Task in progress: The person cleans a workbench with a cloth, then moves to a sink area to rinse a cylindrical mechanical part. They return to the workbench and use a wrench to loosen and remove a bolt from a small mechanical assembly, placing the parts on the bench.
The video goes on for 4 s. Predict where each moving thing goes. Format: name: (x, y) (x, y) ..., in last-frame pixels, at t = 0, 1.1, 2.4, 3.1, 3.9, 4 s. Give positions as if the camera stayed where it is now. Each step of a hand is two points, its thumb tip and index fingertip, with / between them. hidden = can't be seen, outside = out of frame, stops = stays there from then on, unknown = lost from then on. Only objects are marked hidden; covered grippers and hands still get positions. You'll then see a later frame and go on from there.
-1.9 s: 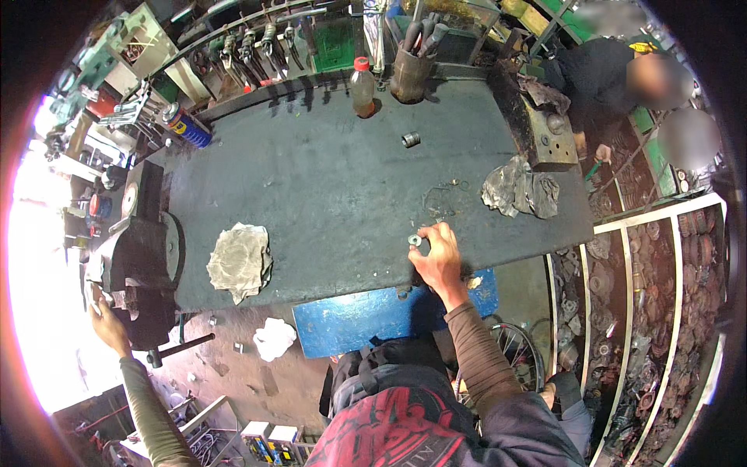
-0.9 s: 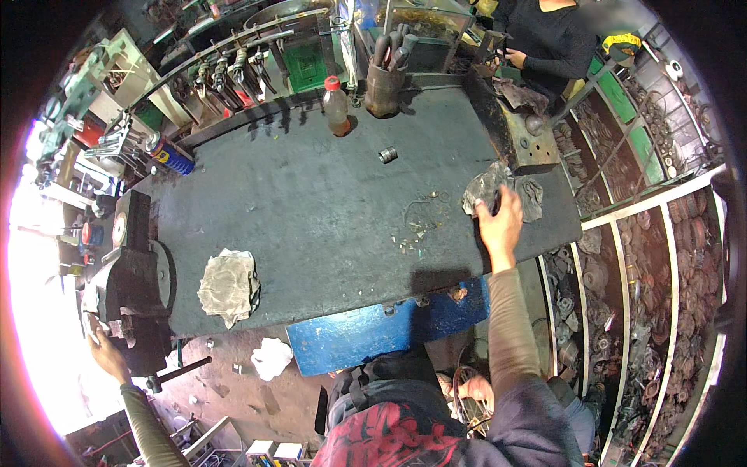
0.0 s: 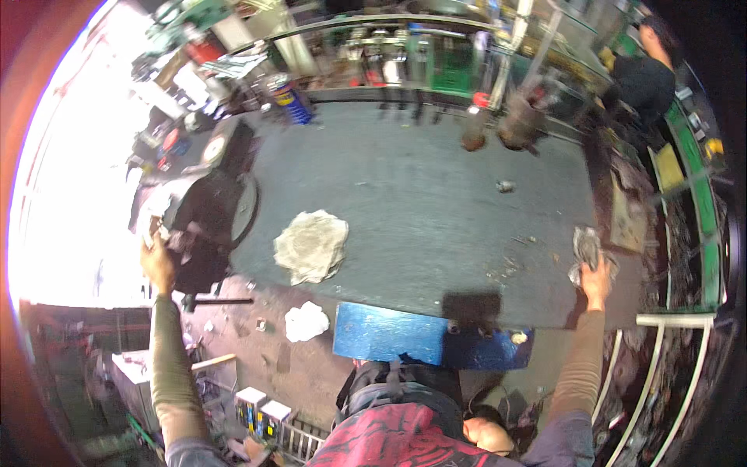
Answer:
dark gray greasy rag: (587, 251) (574, 243) (559, 242) (475, 216) (471, 224) (471, 224)
small white cloth: (155, 230) (140, 244) (140, 239) (138, 244) (133, 247) (132, 245)
left hand: (161, 235)/(158, 232) (144, 250)/(133, 252) (146, 245)/(136, 245) (145, 246)/(141, 243) (138, 249)/(131, 245) (138, 249)/(132, 247)
right hand: (585, 265)/(604, 249) (554, 246)/(583, 240) (558, 260)/(570, 239) (437, 247)/(441, 221) (440, 379)/(435, 381) (453, 385)/(449, 387)

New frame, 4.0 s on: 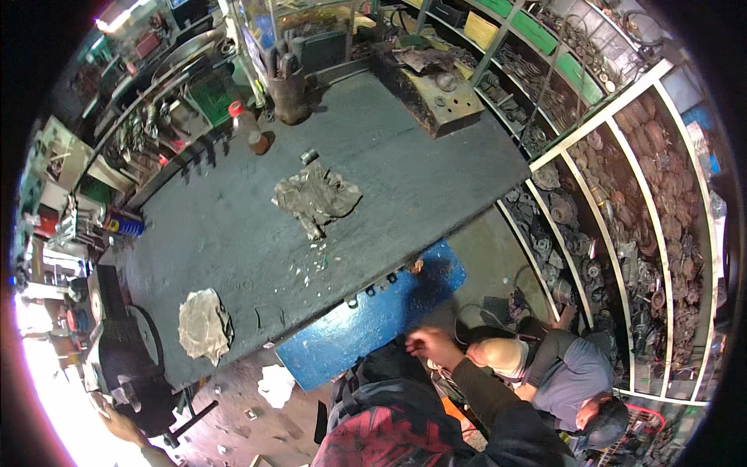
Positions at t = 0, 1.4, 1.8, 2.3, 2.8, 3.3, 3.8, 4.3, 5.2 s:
dark gray greasy rag: (316, 196) (316, 196) (303, 195) (354, 168) (317, 239) (190, 361) (185, 381) (319, 244) (204, 427)
round beige rag: (204, 326) (208, 244) (321, 180) (359, 155) (326, 222) (181, 347) (179, 370) (322, 233) (194, 426)
small white cloth: (98, 402) (100, 396) (100, 395) (99, 392) (96, 380) (98, 387) (99, 377) stops
left hand: (103, 401)/(100, 403) (105, 400)/(102, 404) (104, 395)/(100, 400) (104, 393)/(100, 396) (103, 385)/(96, 383) (105, 391)/(98, 390) (106, 383)/(99, 380) stops
right hand: (411, 338)/(408, 342) (228, 258)/(219, 219) (310, 211)/(317, 161) (368, 166)/(365, 134) (330, 236)/(315, 220) (208, 356)/(183, 338) (205, 394)/(192, 391) (321, 257)/(319, 239) (207, 415)/(190, 408)

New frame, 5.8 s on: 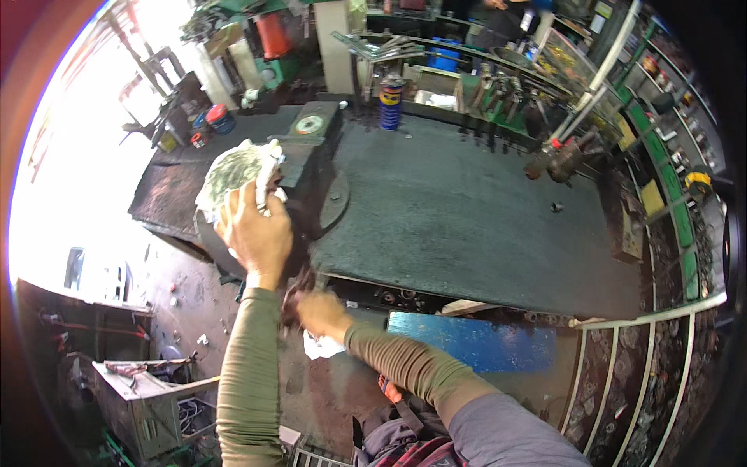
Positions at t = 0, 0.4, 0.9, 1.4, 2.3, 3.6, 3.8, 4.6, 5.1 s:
dark gray greasy rag: (296, 299) (519, 263) (365, 223) (415, 140) (421, 201) (364, 283) (394, 296) (374, 306) (387, 208)
round beige rag: (302, 288) (535, 254) (371, 201) (397, 147) (439, 180) (374, 275) (393, 262) (378, 294) (394, 199)
small white cloth: (265, 187) (267, 184) (257, 196) (248, 212) (240, 207) (223, 192) (215, 196) (226, 199) (251, 197)
left hand: (270, 196)/(255, 182) (270, 198)/(256, 184) (261, 206)/(247, 192) (255, 219)/(246, 210) (245, 214)/(230, 210) (232, 199)/(211, 194) (224, 205)/(200, 201) (238, 205)/(217, 198) (257, 206)/(241, 198)
right hand: (310, 317)/(306, 309) (522, 275)/(533, 257) (383, 221)/(385, 188) (401, 165)/(387, 154) (445, 195)/(442, 172) (362, 303)/(347, 287) (397, 294)/(389, 258) (381, 324)/(361, 306) (381, 219)/(374, 205)

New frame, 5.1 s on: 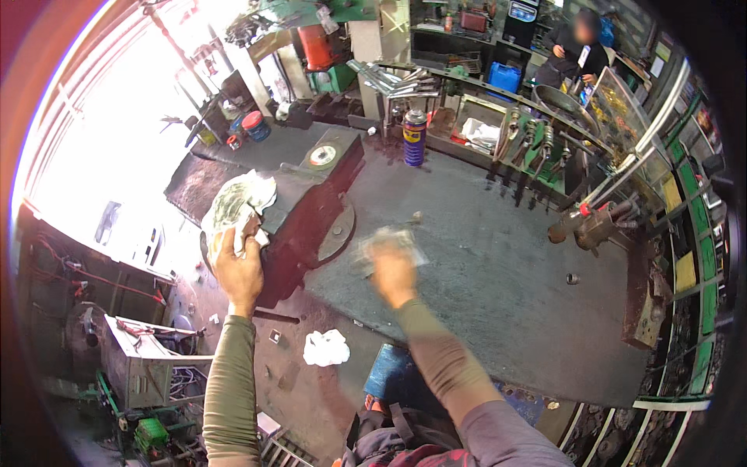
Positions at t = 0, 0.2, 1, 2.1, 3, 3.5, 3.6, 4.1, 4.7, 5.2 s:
dark gray greasy rag: (383, 252) (275, 362) (362, 229) (363, 238) (363, 238) (363, 238) (363, 238) hidden hidden hidden
round beige rag: (392, 244) (275, 353) (367, 213) (356, 225) (356, 225) (356, 225) (356, 225) hidden hidden hidden
cylindrical metal socket: (572, 278) (572, 278) (572, 278) (572, 278) (541, 270) (315, 400) (297, 397) (205, 408) outside outside
small white cloth: (245, 230) (252, 228) (253, 231) (456, 301) outside (248, 460) outside outside outside hidden
left hand: (248, 239)/(237, 229) (258, 237)/(245, 228) (257, 239)/(248, 228) (465, 304)/(460, 289) outside (245, 442)/(248, 432) outside/(215, 463) unknown
right hand: (377, 261)/(373, 246) (296, 355)/(276, 350) (363, 236)/(366, 210) (476, 300)/(461, 286) (541, 277)/(547, 265) (322, 406)/(315, 392) (298, 401)/(291, 391) (211, 408)/(203, 404) outside outside

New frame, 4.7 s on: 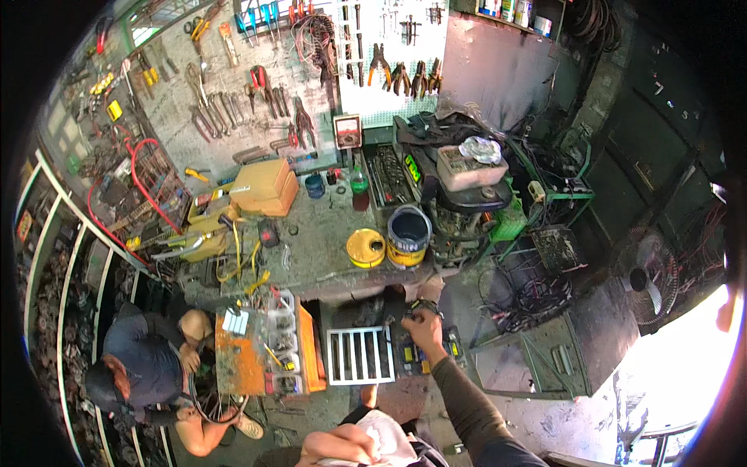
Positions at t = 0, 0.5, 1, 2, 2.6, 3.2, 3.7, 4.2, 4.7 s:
cylindrical metal socket: (412, 316) (419, 250) hidden hidden hidden hidden hidden hidden hidden
small white cloth: (383, 438) (331, 295) (520, 369) hidden (567, 447) (597, 454) (631, 433) (650, 431) (661, 443)
left hand: outside (317, 328)/(311, 332) (547, 396)/(526, 418) unknown
right hand: (403, 321)/(415, 313) (412, 252)/(421, 244) (449, 461)/(453, 463) outside (558, 463)/(557, 461) (603, 455)/(598, 454) (624, 437)/(626, 435) (651, 443)/(649, 443) (665, 453)/(665, 449)

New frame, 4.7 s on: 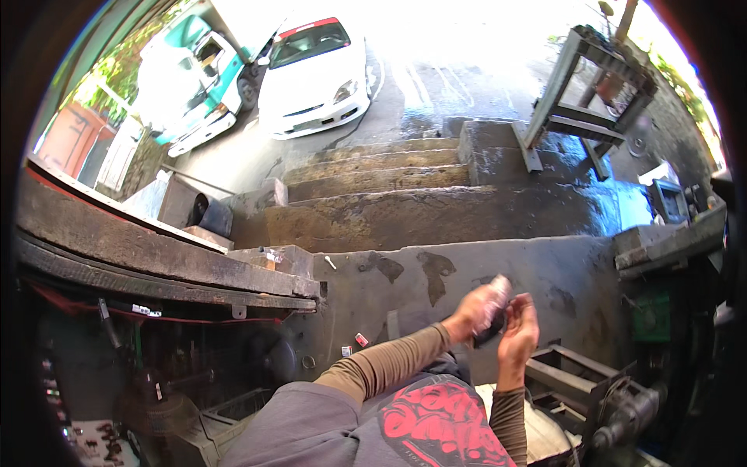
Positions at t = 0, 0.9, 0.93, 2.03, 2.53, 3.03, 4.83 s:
small white cloth: (497, 294) (608, 262) (614, 262) (640, 338) (649, 348) (658, 299) (655, 184)
left hand: (496, 292)/(505, 294) (607, 267)/(603, 276) (611, 269)/(607, 278) (646, 334)/(645, 340) (644, 339)/(638, 344) (662, 310)/(659, 313) (645, 193)/(645, 194)
right hand: (532, 308)/(523, 296) (599, 274)/(600, 274) (609, 274)/(610, 276) (639, 338)/(633, 350) (658, 346)/(651, 359) (674, 287)/(682, 295) (666, 180)/(663, 181)

